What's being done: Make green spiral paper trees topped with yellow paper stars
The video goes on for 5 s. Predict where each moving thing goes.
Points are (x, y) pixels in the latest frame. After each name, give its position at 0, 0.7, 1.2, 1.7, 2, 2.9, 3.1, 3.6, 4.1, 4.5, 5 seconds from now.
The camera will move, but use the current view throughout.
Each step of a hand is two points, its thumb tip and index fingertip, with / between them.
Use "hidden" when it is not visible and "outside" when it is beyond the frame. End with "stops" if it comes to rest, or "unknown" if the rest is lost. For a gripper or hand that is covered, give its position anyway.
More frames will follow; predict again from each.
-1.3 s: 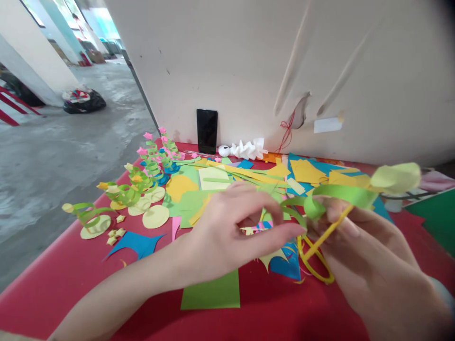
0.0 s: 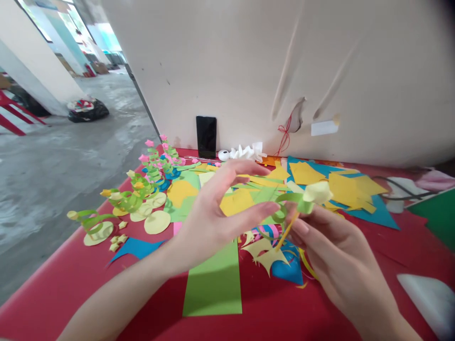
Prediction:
green paper spiral on a yellow stick with a star: (297, 206) (280, 210) (277, 211) (274, 214) (274, 213) stops
left hand: (276, 202)/(271, 173) (281, 215)/(282, 192) (280, 217)/(281, 193) (274, 215)/(281, 194) (275, 214)/(281, 195) (276, 211)/(277, 198) (279, 215)/(279, 200) (277, 213)/(278, 201) (280, 216)/(282, 202) (278, 216)/(282, 203) (282, 219)/(281, 202)
right hand: (291, 222)/(290, 228) (277, 229)/(273, 234) (275, 228)/(274, 228) (273, 230)/(273, 230) (275, 234)/(274, 231) (276, 231)/(274, 232) (277, 231)/(276, 234) (274, 232)/(272, 233) (273, 232)/(271, 231) (273, 231)/(273, 231) (278, 228)/(277, 227)

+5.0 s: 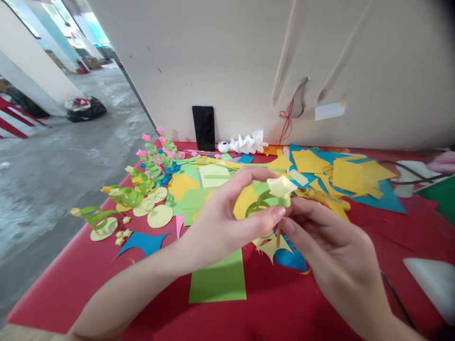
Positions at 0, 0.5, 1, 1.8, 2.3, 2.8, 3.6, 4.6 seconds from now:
green paper spiral on a yellow stick with a star: (276, 199) (302, 184) (304, 182) (300, 191) (302, 190) (294, 179) (301, 185) (294, 189)
left hand: (284, 208)/(283, 190) (290, 211)/(287, 183) (288, 202)/(280, 203) (282, 206)/(276, 203) (296, 217)/(300, 219) (291, 212)/(293, 217) (293, 222)/(288, 229) (297, 209)/(291, 212)
right hand: (280, 218)/(278, 216) (312, 192)/(308, 201) (309, 198)/(306, 204) (313, 196)/(308, 192) (308, 194)/(308, 191) (319, 190)/(314, 180) (303, 207)/(304, 203) (297, 206)/(297, 203)

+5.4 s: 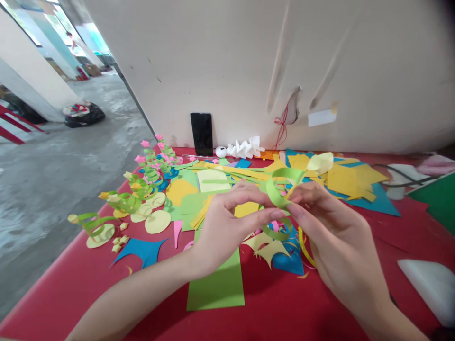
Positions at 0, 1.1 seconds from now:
left hand: (285, 213)/(279, 214) (279, 203)/(270, 199)
right hand: (290, 207)/(290, 208) (333, 211)/(335, 209)

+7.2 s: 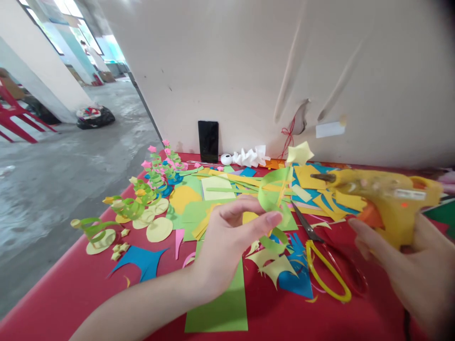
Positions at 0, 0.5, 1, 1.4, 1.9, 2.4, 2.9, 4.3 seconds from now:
green paper spiral on a yellow stick with a star: (277, 197) (276, 191) (279, 197) (287, 206) (290, 211) (296, 220) (306, 228) (321, 234)
yellow hot glue gun: (387, 201) (370, 227) (358, 243) (392, 274) hidden hidden hidden hidden
left hand: (281, 216)/(269, 221) (274, 208)/(265, 213) (282, 214)/(269, 214) (289, 226)/(276, 226) (297, 233)/(286, 231) (297, 241)/(284, 233) (295, 240)/(287, 223) (298, 246)/(304, 242)

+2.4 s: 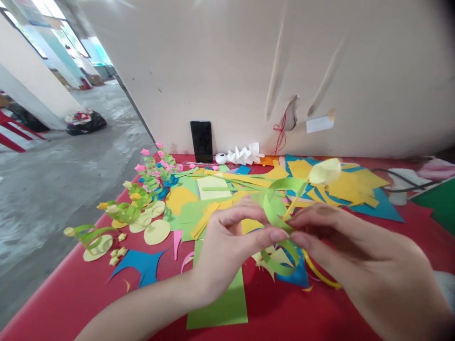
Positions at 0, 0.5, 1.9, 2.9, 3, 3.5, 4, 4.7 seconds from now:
green paper spiral on a yellow stick with a star: (284, 213) (293, 219) (306, 225) (307, 221) (307, 221) (309, 219) (312, 218) (310, 214)
left hand: (285, 232)/(273, 226) (283, 232)/(276, 216) (287, 237)/(291, 233) (290, 242)/(295, 235) (290, 242)/(296, 236) (291, 242)/(297, 236) (296, 247)/(300, 240) (296, 244)/(299, 239)
right hand: (288, 233)/(291, 234) (306, 231)/(307, 245) (305, 235)/(309, 233) (307, 224)/(309, 220) (306, 223)/(308, 218) (301, 223)/(306, 217) (300, 224)/(306, 222) (312, 232)/(317, 203)

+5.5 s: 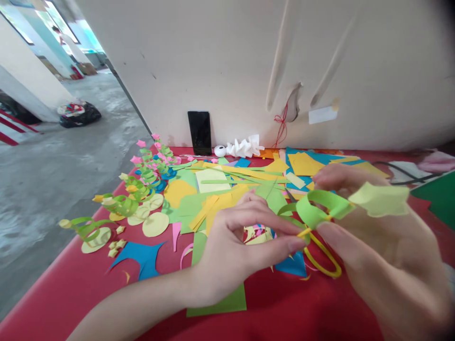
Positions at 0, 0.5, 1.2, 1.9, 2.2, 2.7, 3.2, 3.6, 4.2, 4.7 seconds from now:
green paper spiral on a yellow stick with a star: (323, 211) (321, 205) (314, 202) (279, 183) (277, 181) (269, 191) (267, 194) (266, 195) (269, 196) (264, 198)
left hand: (310, 242)/(310, 241) (299, 239)/(309, 234) (296, 230)/(302, 228) (276, 206)/(271, 206) (277, 206)/(266, 203) (269, 197)/(254, 177) (269, 199)/(252, 177) (271, 202)/(265, 179) (269, 203)/(272, 186) (267, 202)/(266, 184)
right hand: (317, 215)/(321, 188) (305, 218)/(311, 193) (295, 221)/(303, 207) (273, 216)/(271, 218) (273, 214)/(265, 220) (266, 222)/(260, 230) (267, 229)/(267, 240) (267, 227)/(262, 238) (266, 228)/(266, 242) (266, 228)/(263, 238)

